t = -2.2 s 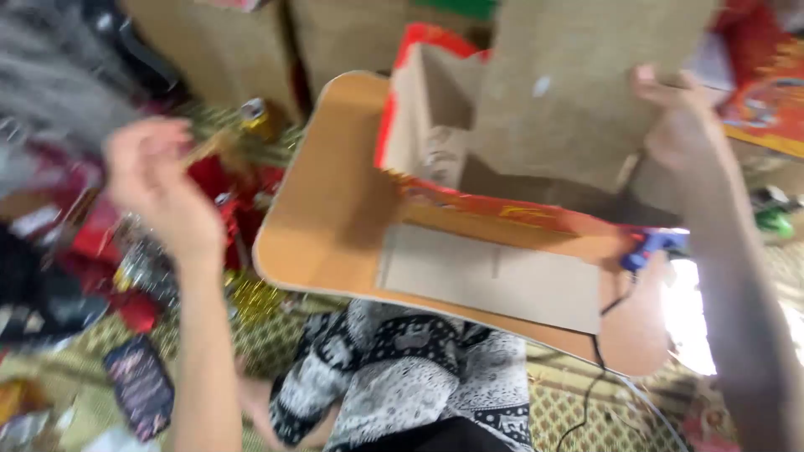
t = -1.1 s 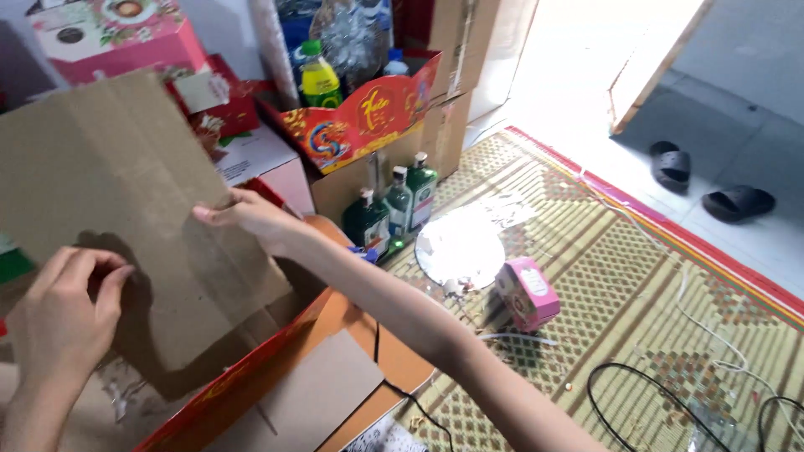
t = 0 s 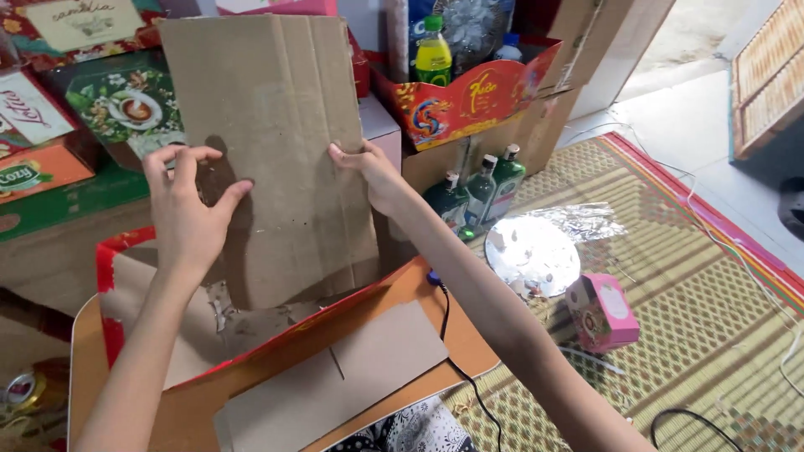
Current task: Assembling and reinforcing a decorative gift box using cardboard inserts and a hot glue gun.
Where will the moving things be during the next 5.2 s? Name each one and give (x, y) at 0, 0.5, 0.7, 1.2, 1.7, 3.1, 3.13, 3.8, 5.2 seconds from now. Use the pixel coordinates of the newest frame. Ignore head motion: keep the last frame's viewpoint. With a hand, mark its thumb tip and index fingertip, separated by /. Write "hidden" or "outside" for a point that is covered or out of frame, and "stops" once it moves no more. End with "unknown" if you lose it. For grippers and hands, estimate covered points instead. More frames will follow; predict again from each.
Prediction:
large brown cardboard sheet: (274, 157) (269, 150) (274, 145) (281, 140) (270, 145) (297, 143) (297, 140) (295, 147) (288, 142)
left hand: (245, 187)/(214, 156) (231, 161)/(217, 174) (226, 158)/(216, 172) (207, 174)/(203, 177) (212, 176)/(207, 175) (238, 196)/(226, 164) (237, 197)/(227, 164) (227, 185)/(221, 168) (213, 178)/(190, 153)
right hand: (336, 149)/(334, 151) (327, 153)/(328, 145) (327, 152)/(328, 145) (332, 142)/(336, 138) (336, 147)/(336, 142) (346, 136)/(351, 131) (346, 136)/(352, 131) (347, 141)/(346, 137) (342, 139)/(340, 133)

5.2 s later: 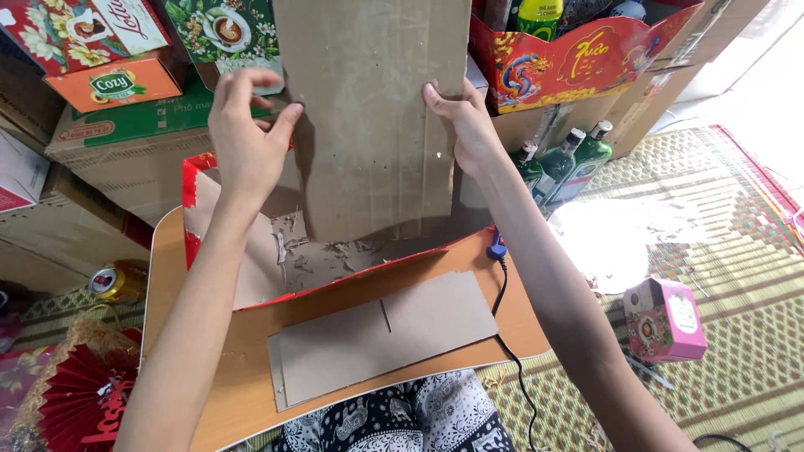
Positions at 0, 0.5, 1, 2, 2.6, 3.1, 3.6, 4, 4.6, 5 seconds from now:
large brown cardboard sheet: (373, 85) (380, 87) (378, 83) (382, 83) (382, 80) (388, 78) (387, 76) (411, 71) (433, 68) (437, 66)
left hand: (294, 112)/(277, 82) (294, 110)/(293, 105) (287, 117)/(286, 120) (286, 108)/(292, 112) (254, 103)/(263, 113) (288, 107)/(294, 107) (299, 127)/(295, 129) (283, 115)/(282, 130) (311, 122)/(314, 120) (304, 127)/(311, 122)
right hand: (429, 90)/(426, 84) (445, 80)/(436, 77) (451, 74)/(437, 75) (456, 69)/(441, 68) (464, 65)/(448, 56) (467, 65)/(449, 59) (461, 64)/(448, 76) (494, 60)/(490, 49) (522, 58)/(509, 48) (529, 59)/(514, 52)

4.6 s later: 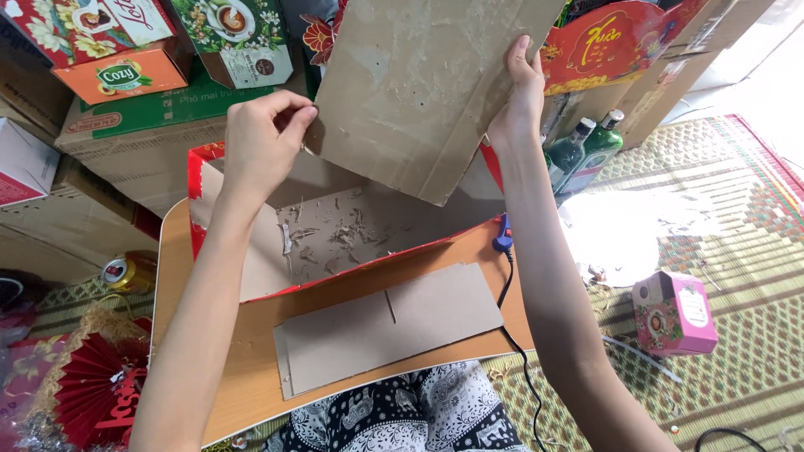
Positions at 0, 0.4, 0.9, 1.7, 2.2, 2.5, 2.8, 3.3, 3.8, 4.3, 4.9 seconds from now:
large brown cardboard sheet: (433, 53) (437, 51) (439, 52) (434, 53) (435, 48) (433, 49) (432, 50) (440, 49) (411, 50) (389, 29) (395, 30)
left hand: (308, 111)/(311, 109) (301, 116)/(309, 110) (314, 109)/(316, 121) (307, 129)/(299, 133) (292, 124)/(307, 138) (299, 115)/(311, 125) (301, 125)/(299, 133) (274, 107)/(290, 99) (306, 105)/(304, 95) (312, 95)/(302, 83) (316, 107)/(297, 86)
right hand: (525, 41)/(513, 31) (533, 42)/(518, 36) (533, 43)/(521, 36) (527, 42)/(515, 31) (529, 38)/(520, 25) (530, 42)/(518, 32) (528, 41)/(515, 33) (532, 45)/(523, 32) (528, 36)/(470, 21) (415, 107)/(415, 81) (418, 114)/(411, 92)

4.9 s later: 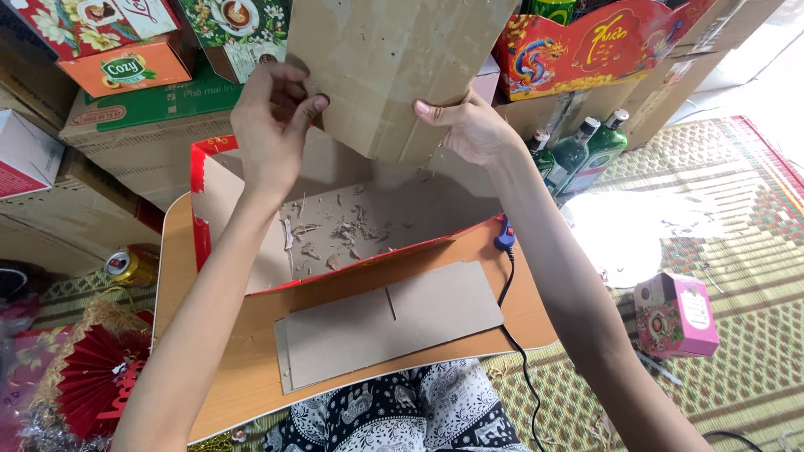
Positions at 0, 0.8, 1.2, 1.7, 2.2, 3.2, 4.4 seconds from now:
large brown cardboard sheet: (402, 25) (397, 28) (395, 25) (401, 25) (397, 26) (406, 27) (322, 34)
left hand: (322, 102)/(303, 80) (316, 108)/(313, 103) (268, 89)/(293, 89) (287, 85)/(286, 80) (297, 112)/(291, 103) (292, 104)/(299, 106) (290, 112)/(278, 83)
right hand: (424, 111)/(417, 88) (425, 108)/(414, 86) (431, 103)/(426, 74) (441, 94)/(436, 69) (443, 91)/(443, 69) (448, 85)/(454, 60) (399, 123)/(398, 133)

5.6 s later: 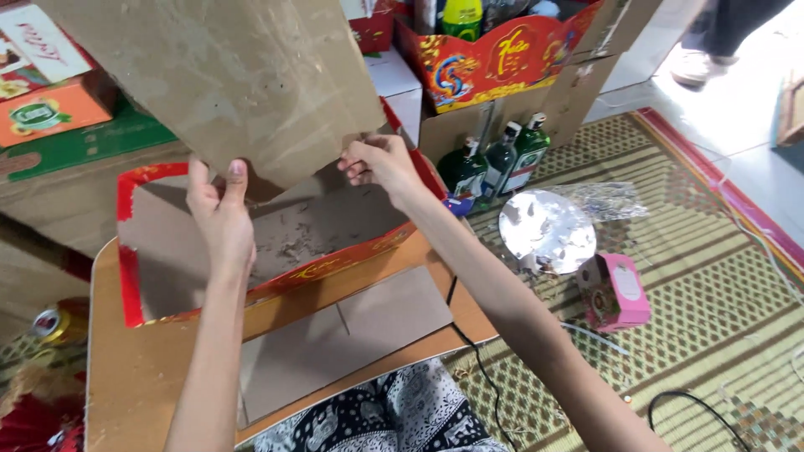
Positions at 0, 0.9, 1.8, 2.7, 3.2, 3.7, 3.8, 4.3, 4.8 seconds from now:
large brown cardboard sheet: (211, 53) (223, 37) (216, 21) (204, 32) (205, 44) (182, 51) (187, 49) (228, 58) (259, 58)
left hand: (238, 160)/(222, 136) (235, 165)/(213, 141) (254, 171)/(233, 137) (244, 169)/(225, 147) (244, 161)/(226, 143) (220, 164)/(203, 146) (224, 168)/(217, 148) (239, 170)/(222, 150) (244, 171)/(240, 152)
right hand: (344, 151)/(344, 156) (345, 153)/(345, 162) (357, 149)/(358, 158) (348, 150)/(364, 158) (348, 158)/(361, 166) (383, 95)/(374, 114) (384, 72)/(385, 93) (349, 119)/(366, 113) (363, 130)/(354, 93)

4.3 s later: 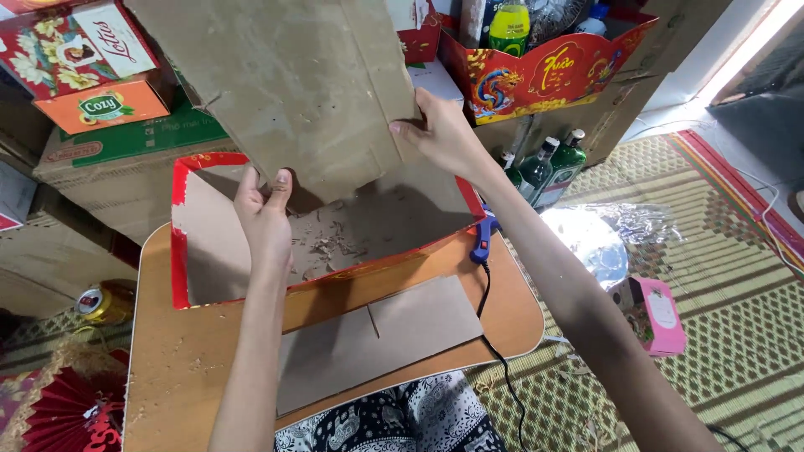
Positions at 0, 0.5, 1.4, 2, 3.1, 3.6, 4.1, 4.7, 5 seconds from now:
large brown cardboard sheet: (286, 60) (315, 62) (302, 71) (274, 67) (303, 74) (284, 78) stops
left hand: (286, 171)/(272, 150) (292, 172)/(290, 154) (275, 175)/(272, 155) (262, 176)/(257, 157) (276, 174)/(270, 151) (266, 174)/(261, 155) (273, 175)/(267, 155) stops
right hand: (397, 127)/(414, 121) (408, 138)/(401, 100) (403, 146)/(408, 125) (434, 135)/(424, 139) (429, 152)/(434, 151) (425, 149)/(421, 153) (425, 142)/(433, 148) (425, 150)/(427, 137) (426, 140)/(429, 142)

